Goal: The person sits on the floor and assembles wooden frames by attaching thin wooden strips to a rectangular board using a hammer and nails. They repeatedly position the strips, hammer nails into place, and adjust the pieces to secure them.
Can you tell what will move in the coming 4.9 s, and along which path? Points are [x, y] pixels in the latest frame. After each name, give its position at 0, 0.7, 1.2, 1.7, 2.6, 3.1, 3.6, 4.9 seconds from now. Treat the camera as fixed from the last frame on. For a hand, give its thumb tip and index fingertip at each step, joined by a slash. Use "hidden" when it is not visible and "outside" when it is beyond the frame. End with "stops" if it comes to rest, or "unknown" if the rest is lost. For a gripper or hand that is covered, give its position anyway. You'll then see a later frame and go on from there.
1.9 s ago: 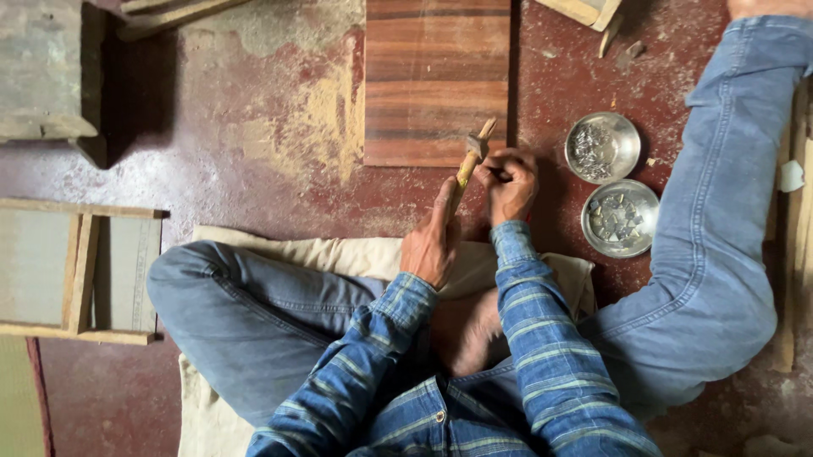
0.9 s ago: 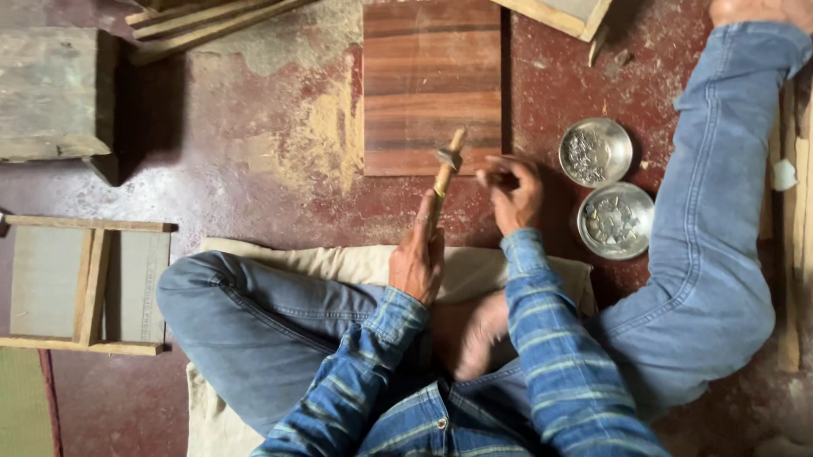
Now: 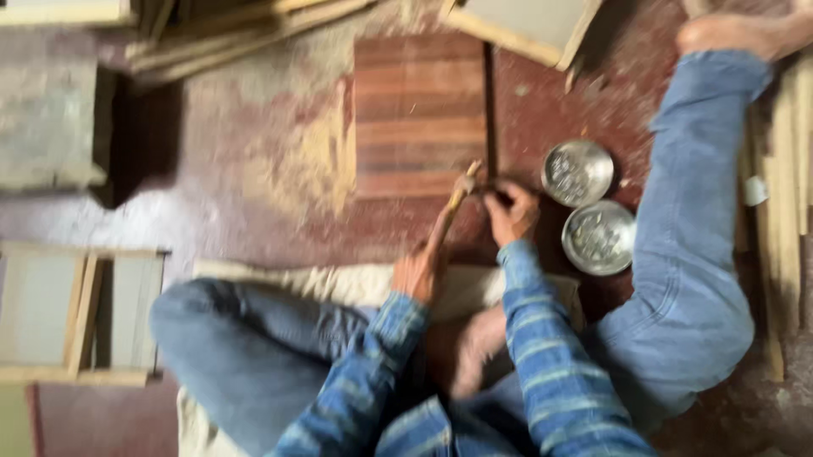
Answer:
wooden-handled hammer: [455, 203] [371, 226] [324, 221] [310, 228] [350, 204] [381, 196] [393, 196] [391, 185]
left hand: [442, 251]/[439, 208] [381, 271]/[355, 238] [345, 258]/[312, 228] [335, 257]/[299, 232] [368, 250]/[336, 217] [386, 249]/[365, 212] [392, 253]/[380, 208] [395, 252]/[375, 217]
right hand: [484, 184]/[490, 173] [553, 171]/[563, 163] [579, 177]/[581, 174] [449, 193]/[453, 180] [405, 187]/[416, 188] [405, 190]/[413, 191] [413, 190]/[416, 184] [428, 189]/[430, 169]

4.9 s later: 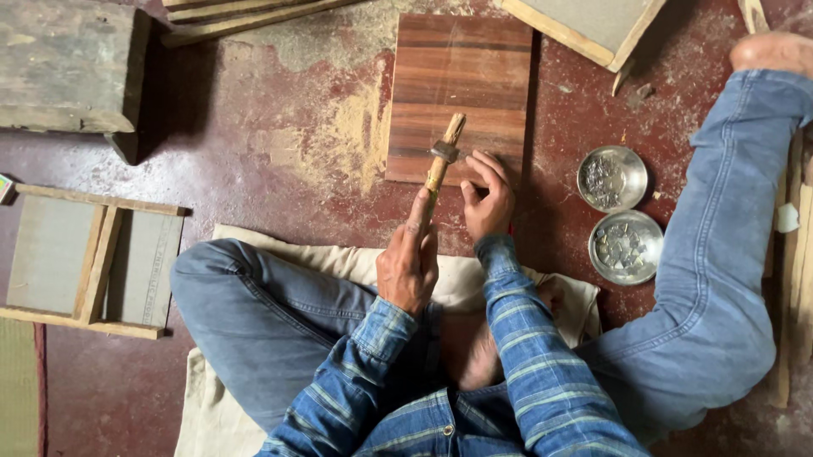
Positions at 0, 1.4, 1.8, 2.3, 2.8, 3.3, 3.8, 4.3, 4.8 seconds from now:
wooden-handled hammer: [437, 173] [429, 186] [344, 203] [357, 195] [343, 199] [341, 201] [342, 197] [343, 198] [346, 206]
left hand: [430, 240]/[418, 203] [427, 241]/[417, 205] [363, 222]/[348, 209] [378, 226]/[352, 211] [384, 224]/[372, 198] [383, 222]/[371, 197] [385, 219]/[371, 195] [386, 219]/[372, 194] [403, 176]/[380, 155]
right hand: [465, 183]/[470, 163] [468, 180]/[475, 160] [508, 202]/[521, 177] [614, 194]/[622, 180] [593, 174]/[602, 169] [612, 177]/[618, 175] [617, 172]/[621, 169] [625, 169]/[638, 162] [525, 178]/[526, 177]

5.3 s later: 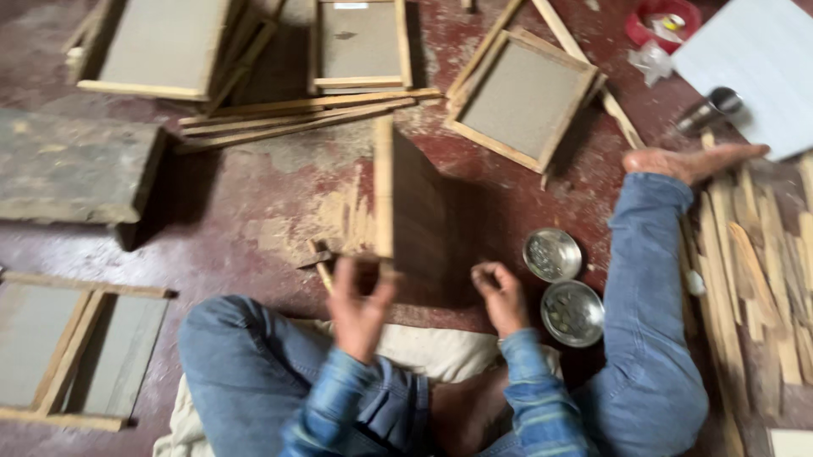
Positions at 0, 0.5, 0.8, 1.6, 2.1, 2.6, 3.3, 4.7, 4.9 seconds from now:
wood-grain board with frame: [409, 209] [439, 271] [443, 272] [525, 86] [545, 107] stops
wood-grain board with labelled frame: [361, 41] [361, 41] [361, 41] [361, 41] [357, 34] [351, 36] [427, 217] [436, 243] [436, 239]
short pale wooden strip: hidden hidden hidden hidden [365, 88] [359, 90] [428, 280] [428, 302] [429, 296]
left hand: [389, 278]/[380, 268] [422, 330]/[425, 305] [393, 308]/[378, 295] [398, 112]/[399, 100] [314, 75]/[305, 78] [311, 81]/[304, 67] [378, 266]/[367, 240] [371, 305]/[384, 284] [374, 305]/[382, 282]
right hand: [477, 274]/[475, 271] [478, 292]/[487, 289] [478, 310]/[483, 307] [545, 138]/[551, 139] [401, 95]/[407, 95] [392, 78]/[399, 82] [471, 275]/[485, 250] [485, 314]/[481, 310] [487, 317]/[483, 313]

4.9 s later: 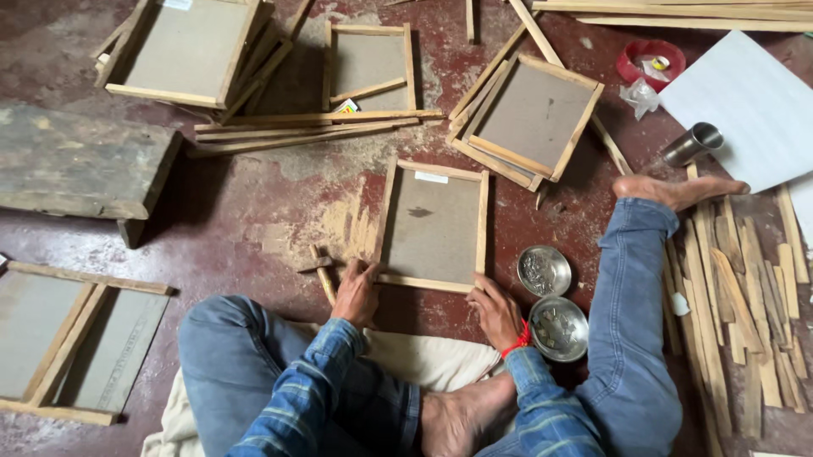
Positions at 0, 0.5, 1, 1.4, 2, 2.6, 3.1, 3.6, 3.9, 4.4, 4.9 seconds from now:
wood-grain board with labelled frame: [434, 226] [435, 221] [450, 215] [473, 269] [430, 267] [416, 215] [428, 214] stops
short pale wooden strip: [426, 283] [428, 280] [425, 296] [422, 310] [421, 293] [420, 277] [422, 282] [423, 279] [420, 283] [422, 282] [422, 291]
left hand: [374, 290]/[382, 269] [383, 269]/[379, 266] [444, 288]/[434, 282] [505, 355]/[500, 338] [383, 296]/[386, 297] [378, 261]/[373, 261] [380, 247]/[361, 242] [376, 258]/[365, 255] [373, 251]/[365, 250] [372, 263]/[370, 248] [409, 301]/[403, 287]
right hand: [479, 305]/[474, 301] [473, 294]/[476, 292] [662, 153]/[761, 190] [676, 166]/[741, 213] [715, 154]/[728, 180] [464, 295]/[465, 294] [463, 291]/[466, 288] [465, 287]/[466, 285] stops

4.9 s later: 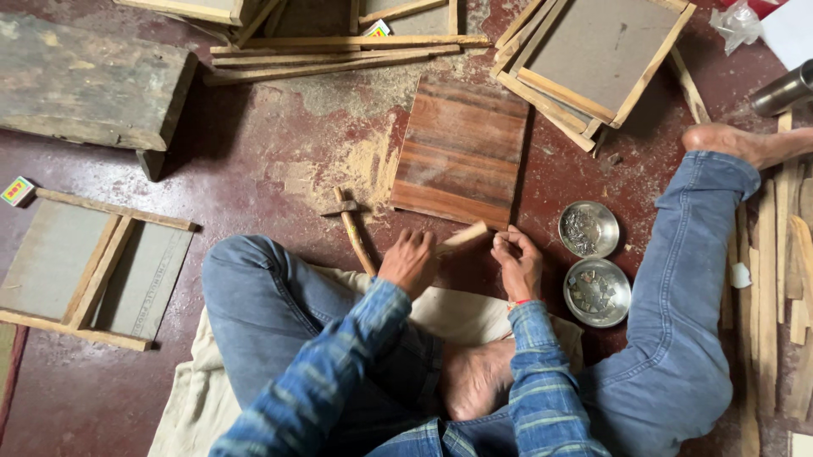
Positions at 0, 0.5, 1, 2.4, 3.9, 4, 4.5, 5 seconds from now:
short pale wooden strip: [451, 245] [435, 259] [442, 239] stops
steel bowl of metal hangers: [597, 292] [597, 292] [597, 292] [604, 283] [541, 238] stops
small metal hanger: hidden hidden hidden hidden [481, 270] [470, 277] [458, 271] [451, 270]
left hand: [436, 254]/[431, 239] [453, 257]/[446, 253] [454, 236]/[452, 233] [580, 287]/[587, 278] [484, 272]/[478, 265] [468, 273]/[462, 273] [455, 279]/[453, 280] [447, 265]/[448, 265]
right hand: [496, 239]/[497, 237] [495, 239]/[497, 236] [500, 235]/[500, 232] [595, 305]/[597, 300] [490, 280]/[490, 273] [478, 284]/[478, 277] [466, 278]/[463, 275] [462, 265]/[462, 261]

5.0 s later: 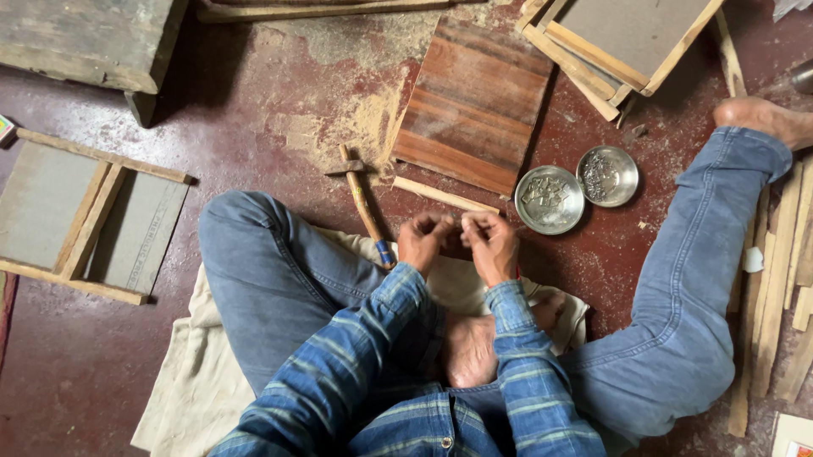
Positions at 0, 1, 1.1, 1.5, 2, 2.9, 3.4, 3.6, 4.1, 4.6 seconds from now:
small metal hanger: [455, 226] [452, 197] stops
left hand: [451, 220]/[452, 220] [450, 198]/[448, 209] stops
right hand: [466, 221]/[466, 217] [474, 198]/[477, 196] [474, 198]/[477, 197] [528, 204]/[529, 198] [468, 191]/[470, 186] [458, 194]/[459, 189] stops

